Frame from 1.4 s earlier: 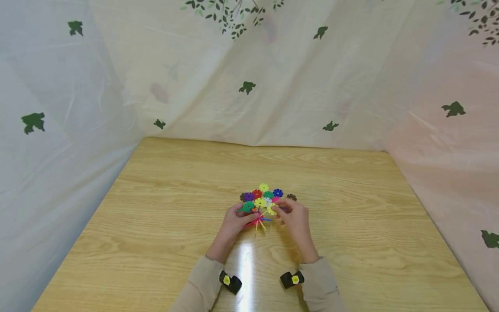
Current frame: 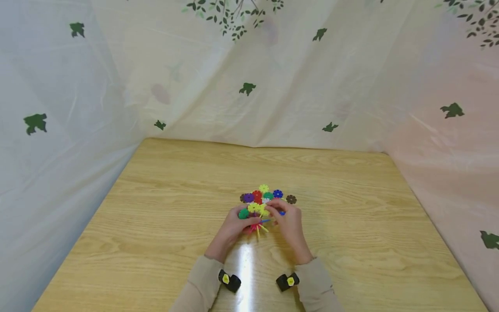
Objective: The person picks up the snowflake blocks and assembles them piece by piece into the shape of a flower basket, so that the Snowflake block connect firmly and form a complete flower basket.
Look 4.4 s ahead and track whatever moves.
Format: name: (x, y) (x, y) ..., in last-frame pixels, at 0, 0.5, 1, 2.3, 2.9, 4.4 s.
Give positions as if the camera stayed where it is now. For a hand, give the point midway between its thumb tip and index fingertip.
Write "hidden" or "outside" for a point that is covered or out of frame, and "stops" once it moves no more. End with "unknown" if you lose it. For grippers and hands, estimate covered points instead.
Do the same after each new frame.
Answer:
dark blue snowflake block: (282, 212) (283, 211) (278, 206) (268, 214) (271, 211) (265, 206)
right hand: (267, 205) (284, 211) (280, 206) (269, 215) (274, 207) (276, 209)

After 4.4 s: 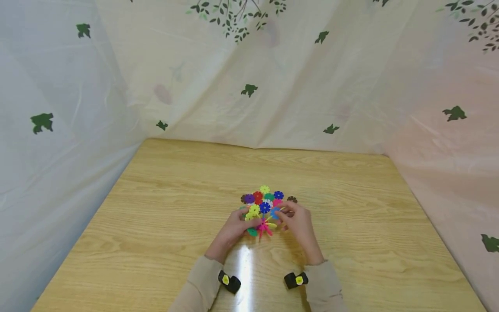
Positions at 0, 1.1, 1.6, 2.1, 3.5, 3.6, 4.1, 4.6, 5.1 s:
yellow snowflake block: (255, 211) (253, 214) (249, 219) (248, 216) (247, 216) (247, 217) (248, 216) hidden hidden
dark blue snowflake block: (265, 207) (262, 209) (256, 212) (255, 210) (255, 210) (255, 210) (255, 208) (249, 213) (244, 211)
light blue snowflake block: (275, 213) (272, 213) (267, 211) (267, 210) (266, 210) (267, 210) (266, 206) (259, 207) (253, 204)
brown snowflake block: (292, 200) (292, 200) (292, 200) (291, 205) (275, 219) (275, 219) (275, 214) (270, 209) (265, 204)
right hand: (276, 211) (274, 210) (290, 200) (294, 201) (276, 216) (275, 216) (278, 212) (280, 201) (280, 205)

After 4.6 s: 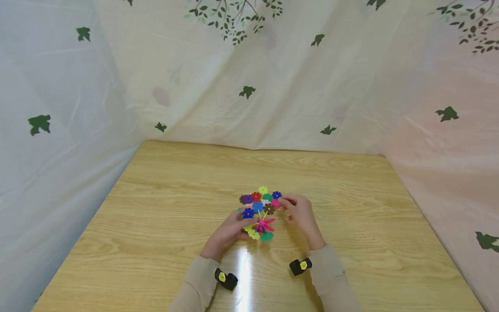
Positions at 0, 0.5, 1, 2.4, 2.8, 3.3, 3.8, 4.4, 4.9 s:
dark blue snowflake block: (248, 213) (243, 212) (242, 211) (243, 212) (239, 214) (237, 213) (238, 213) (239, 214) (242, 216)
light blue snowflake block: (258, 207) (252, 205) (249, 203) (249, 205) (243, 208) (240, 207) (241, 208) (243, 207) (246, 208)
brown snowflake block: (269, 209) (264, 205) (261, 202) (260, 205) (253, 203) (248, 201) (249, 202) (253, 202) (256, 203)
pink snowflake block: (276, 204) (276, 208) (278, 214) (269, 212) (264, 206) (259, 202) (259, 204) (262, 205) (265, 207)
yellow snowflake block: hidden hidden hidden hidden hidden (279, 212) (269, 209) (269, 213) (270, 216)
right hand: (278, 201) (279, 206) (278, 213) (270, 209) (277, 203) (283, 211) (273, 210) (273, 214) (273, 218)

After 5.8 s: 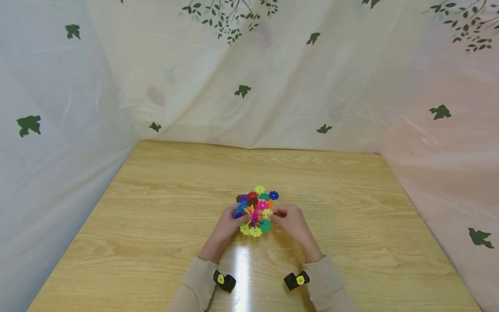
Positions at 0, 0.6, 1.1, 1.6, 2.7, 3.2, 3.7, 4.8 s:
multicolored snowflake block basket assembly: (253, 218) (261, 206) (259, 208) (259, 209) (259, 209) (256, 210) (254, 210) (231, 207)
dark blue snowflake block: (238, 215) (247, 201) (245, 205) (245, 205) hidden hidden (239, 211) (216, 204)
light blue snowflake block: (242, 207) (253, 194) (251, 196) (251, 196) (252, 204) (247, 212) (246, 217) (219, 210)
brown snowflake block: (260, 196) (265, 191) (263, 194) (262, 195) (263, 207) (258, 214) (257, 219) (231, 220)
pink snowflake block: (262, 206) (274, 197) (272, 200) (271, 202) (269, 204) (266, 208) (265, 213) (241, 215)
yellow snowflake block: (267, 213) (275, 206) (273, 209) (272, 210) (272, 213) hidden hidden hidden
left hand: (253, 211) (247, 204) (248, 206) (247, 207) (248, 204) (247, 208) (248, 204) (230, 201)
right hand: (271, 215) (278, 209) (275, 211) (276, 210) (277, 209) (271, 213) (268, 214) (260, 211)

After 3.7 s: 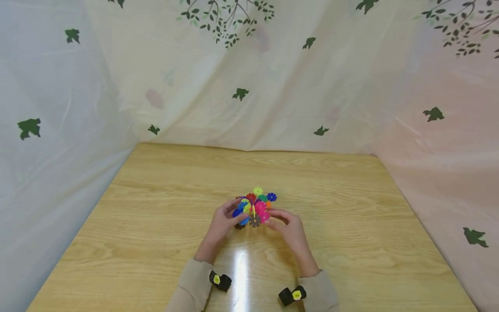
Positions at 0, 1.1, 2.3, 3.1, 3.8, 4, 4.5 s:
multicolored snowflake block basket assembly: (252, 211) (230, 209) (242, 214) (227, 209) (242, 216) (243, 217) (245, 219)
dark blue snowflake block: (238, 213) (214, 206) (230, 211) (211, 205) (227, 208) (228, 210) (230, 211)
light blue snowflake block: (244, 219) (217, 212) (231, 218) (214, 210) (227, 217) (227, 218) (229, 221)
brown snowflake block: (255, 221) (229, 222) hidden (225, 222) hidden hidden hidden
pink snowflake block: (264, 215) (239, 217) (253, 221) (236, 217) (246, 228) (247, 229) (250, 231)
yellow snowflake block: hidden (255, 214) (262, 213) (243, 205) (257, 220) (257, 221) (260, 223)
left hand: (246, 206) (228, 203) (246, 209) (223, 203) (239, 210) (240, 211) (243, 212)
right hand: (266, 216) (258, 213) (263, 218) (262, 206) (261, 203) (262, 205) (263, 209)

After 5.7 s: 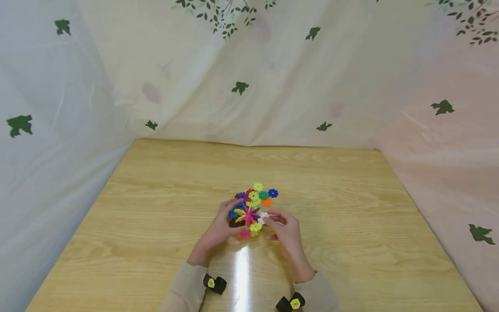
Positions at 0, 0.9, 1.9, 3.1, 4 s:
multicolored snowflake block basket assembly: (249, 219) (242, 222) (245, 220) (249, 214) (238, 214)
brown snowflake block: hidden (227, 223) (229, 222) (232, 213) hidden
pink snowflake block: (245, 234) (234, 237) (235, 234) (236, 223) (223, 217)
yellow snowflake block: (256, 228) (245, 233) (247, 232) (247, 226) (231, 222)
white snowflake block: (264, 218) (255, 225) (258, 225) (259, 224) (243, 224)
dark blue snowflake block: (273, 193) (273, 194) (262, 213) (265, 213) (252, 216)
left hand: (248, 213) (242, 217) (244, 216) (246, 214) (237, 211)
right hand: (266, 215) (273, 194) (265, 209) (267, 211) (263, 197)

